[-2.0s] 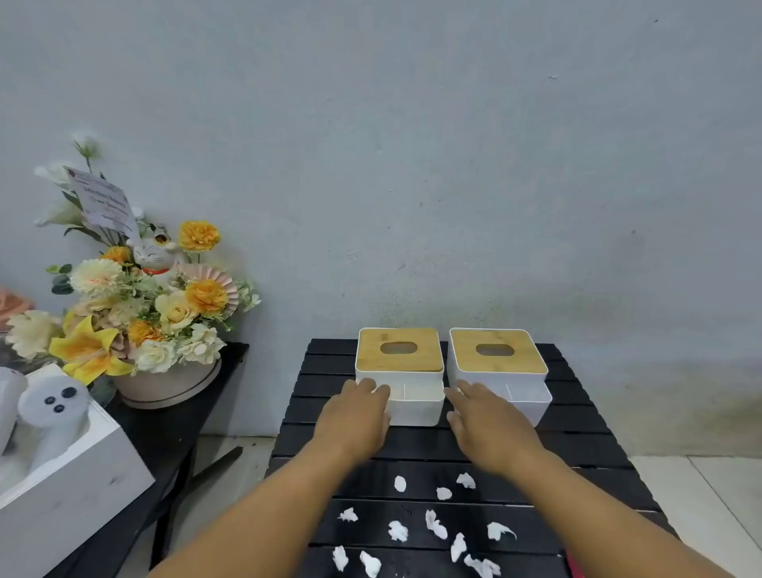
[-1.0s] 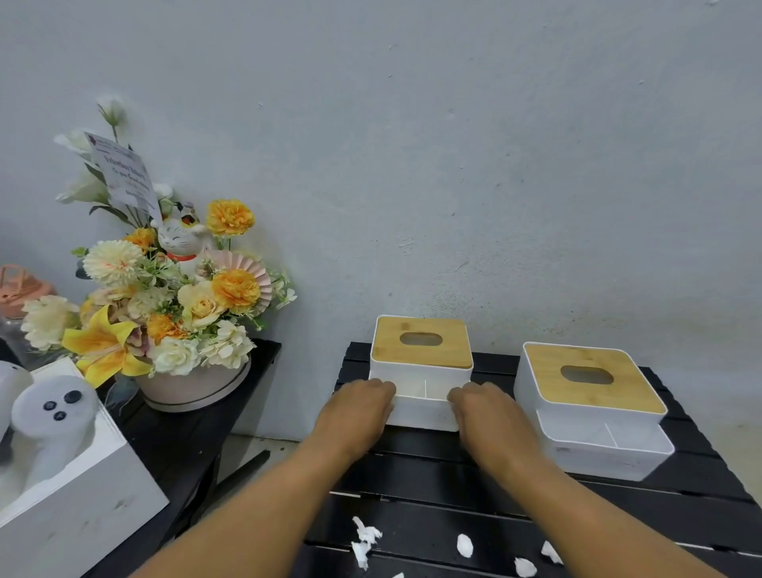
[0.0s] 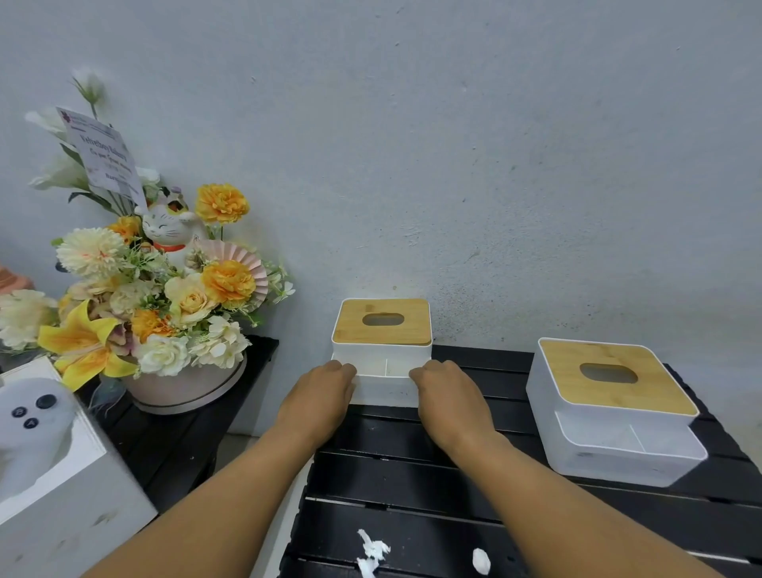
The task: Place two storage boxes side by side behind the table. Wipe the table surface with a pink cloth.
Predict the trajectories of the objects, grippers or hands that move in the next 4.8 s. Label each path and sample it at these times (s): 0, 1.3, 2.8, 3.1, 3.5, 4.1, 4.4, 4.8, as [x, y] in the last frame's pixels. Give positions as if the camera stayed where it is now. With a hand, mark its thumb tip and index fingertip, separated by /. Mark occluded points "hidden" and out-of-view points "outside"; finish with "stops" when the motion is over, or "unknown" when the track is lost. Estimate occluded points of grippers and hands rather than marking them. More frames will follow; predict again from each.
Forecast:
white storage box with bamboo lid: [614, 409] [614, 407] [484, 356] stops
left hand: [352, 378]/[345, 389] [594, 453]/[574, 440] [442, 394]/[438, 386] [455, 386]/[449, 371] [535, 472]/[521, 437] outside outside outside
right hand: [437, 387]/[422, 391] [696, 478]/[676, 453] [530, 393]/[530, 401] [534, 398]/[530, 390] [648, 490]/[645, 477] outside outside outside

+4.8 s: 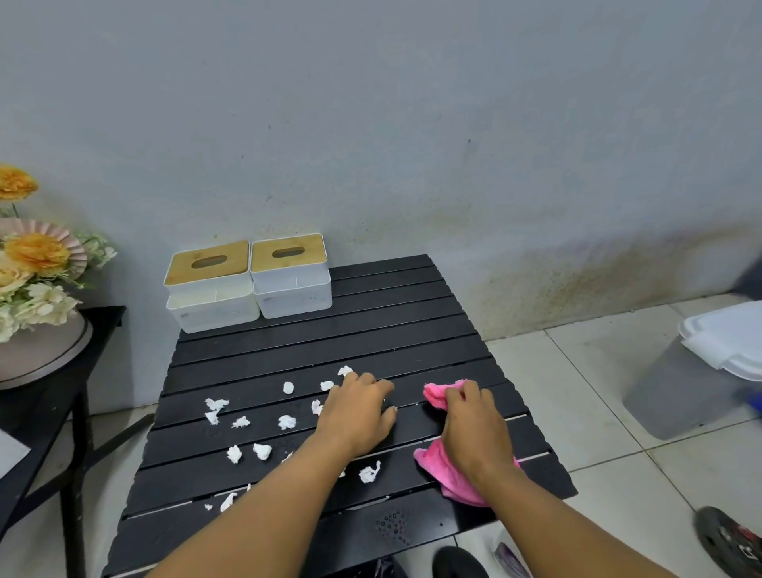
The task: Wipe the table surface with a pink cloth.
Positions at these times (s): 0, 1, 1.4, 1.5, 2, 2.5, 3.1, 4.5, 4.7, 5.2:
pink cloth: [462, 445] [409, 320] [422, 302] [409, 301] [421, 295] [390, 296] [403, 289] [425, 285] [412, 296] [384, 290]
left hand: [394, 405]/[390, 385] [351, 316]/[351, 299] stops
right hand: [440, 420]/[445, 393] [373, 292]/[375, 282] [390, 290]/[383, 275] [369, 301]/[369, 277] [385, 289]/[377, 275] [364, 291]/[351, 281] [377, 282]/[364, 268] [403, 274]/[397, 262] [388, 289]/[381, 271] [360, 287]/[353, 274]

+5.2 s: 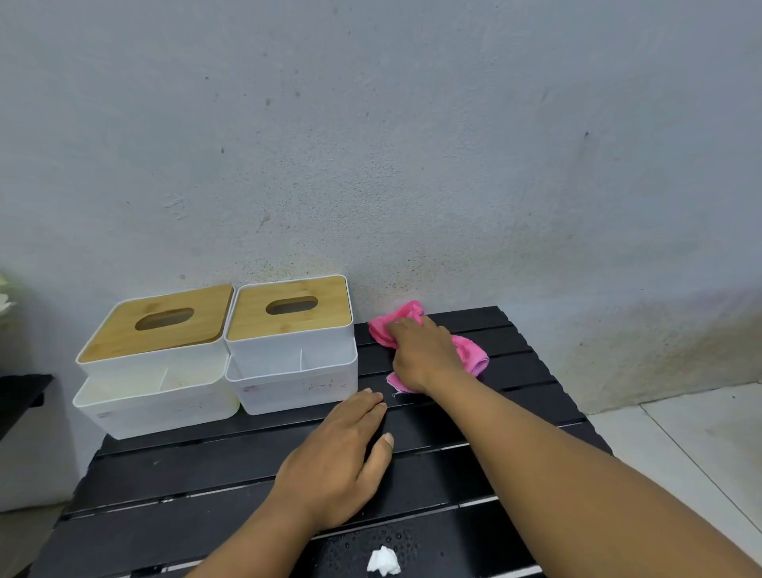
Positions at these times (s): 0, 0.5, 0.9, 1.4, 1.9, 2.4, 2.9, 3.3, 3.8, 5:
pink cloth: [425, 348] [525, 339] [457, 341] [429, 344] [456, 346] [522, 350] [525, 351] [491, 380] [496, 402] [457, 358]
left hand: [393, 430]/[395, 387] [391, 429]/[394, 388] [394, 428]/[393, 387] [392, 427]/[392, 384] [391, 429]/[393, 388] [389, 428]/[390, 388] [390, 429]/[392, 389] [391, 432]/[391, 389] [391, 433]/[390, 392] [384, 434]/[383, 418]
right hand: [400, 358]/[390, 335] [498, 341]/[493, 320] [423, 342]/[421, 327] [389, 353]/[398, 328] [442, 338]/[415, 334] [502, 346]/[499, 326] [509, 349]/[499, 335] [479, 384]/[448, 368] [485, 407]/[449, 383] [440, 348]/[414, 344]

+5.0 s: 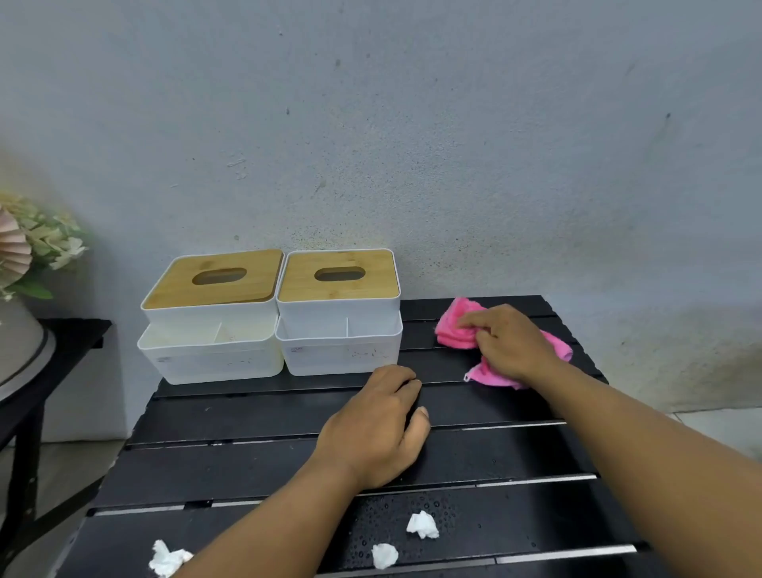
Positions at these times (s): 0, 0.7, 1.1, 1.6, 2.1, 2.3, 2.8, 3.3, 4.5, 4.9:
pink cloth: [498, 342] [480, 353] [469, 330] [476, 361] [470, 353] [500, 395] [536, 337] [539, 378] [536, 401] [560, 406]
left hand: [425, 406]/[422, 391] [424, 405]/[421, 393] [423, 405]/[417, 400] [425, 405]/[419, 400] [424, 403]/[419, 398] [424, 406]/[422, 393] [423, 405]/[420, 396] [424, 407]/[422, 393] [421, 387]/[418, 368] [360, 348]/[360, 337]
right hand: [482, 330]/[455, 324] [456, 347]/[443, 328] [430, 318]/[423, 311] [437, 355]/[419, 341] [434, 351]/[416, 338] [465, 398]/[443, 385] [500, 320]/[484, 311] [501, 371]/[483, 354] [496, 383]/[477, 368] [518, 382]/[503, 365]

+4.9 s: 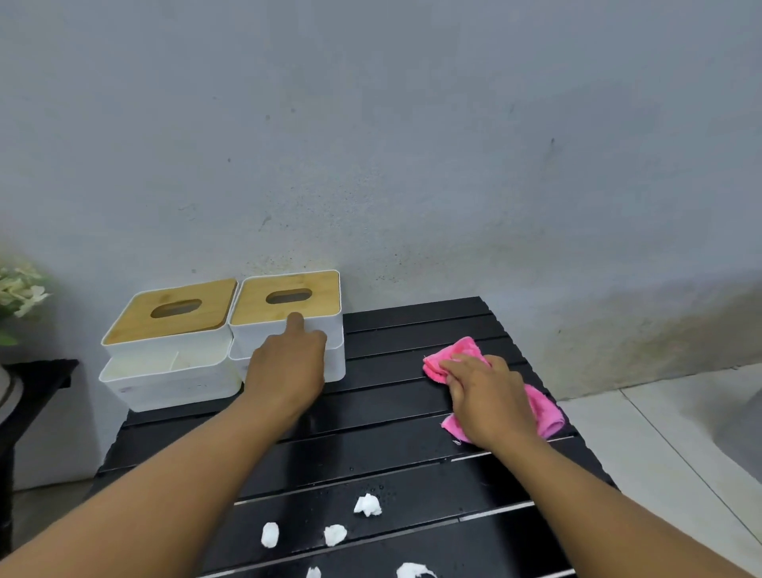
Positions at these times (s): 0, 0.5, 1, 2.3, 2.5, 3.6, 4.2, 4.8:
white storage box with bamboo lid: [288, 327] [295, 322] [371, 298] [464, 302] stops
pink cloth: [489, 391] [490, 391] [520, 404] [539, 411] [529, 417] [349, 370] [353, 358] [365, 339]
left hand: [312, 359]/[311, 350] [317, 357]/[312, 362] [389, 334]/[388, 333] [473, 332]/[467, 319] [357, 369]/[356, 365] [281, 406]/[293, 384] [280, 408]/[284, 400] [281, 407]/[286, 397]
right hand: [453, 374]/[442, 361] [458, 374]/[444, 366] [489, 380]/[473, 369] [506, 383]/[494, 375] [486, 393]/[476, 377] [317, 368]/[303, 358] [322, 358]/[309, 348] [341, 325]/[332, 320]

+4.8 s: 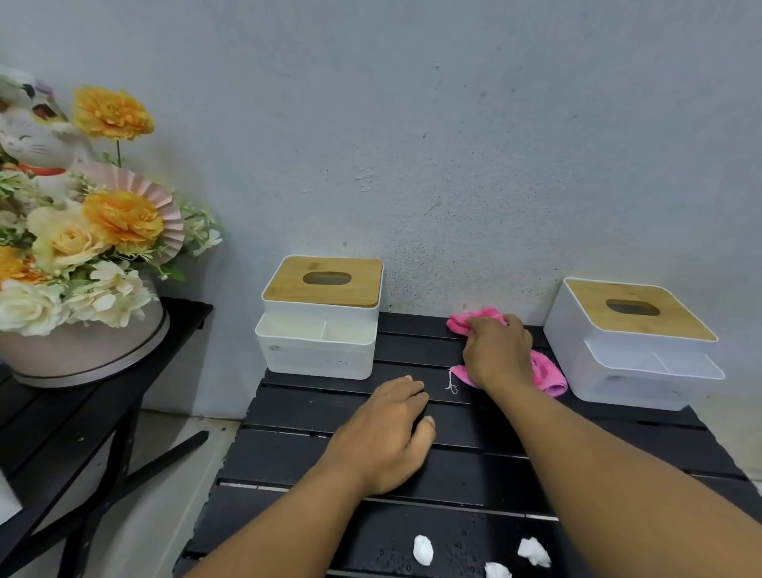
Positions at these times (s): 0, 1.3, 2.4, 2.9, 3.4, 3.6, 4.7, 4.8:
pink cloth: [502, 354] [480, 379] [460, 353] [494, 358] [471, 363] [494, 356] [530, 366] [532, 380]
left hand: [432, 409]/[427, 398] [431, 415]/[426, 414] [427, 416]/[423, 415] [427, 417]/[422, 417] [429, 416]/[425, 410] stops
right hand: [480, 333]/[465, 324] [458, 375]/[432, 349] [439, 348]/[417, 328] [471, 344]/[470, 322] [449, 358]/[428, 335] [473, 347]/[453, 323] [497, 357]/[508, 337] [500, 370]/[503, 354]

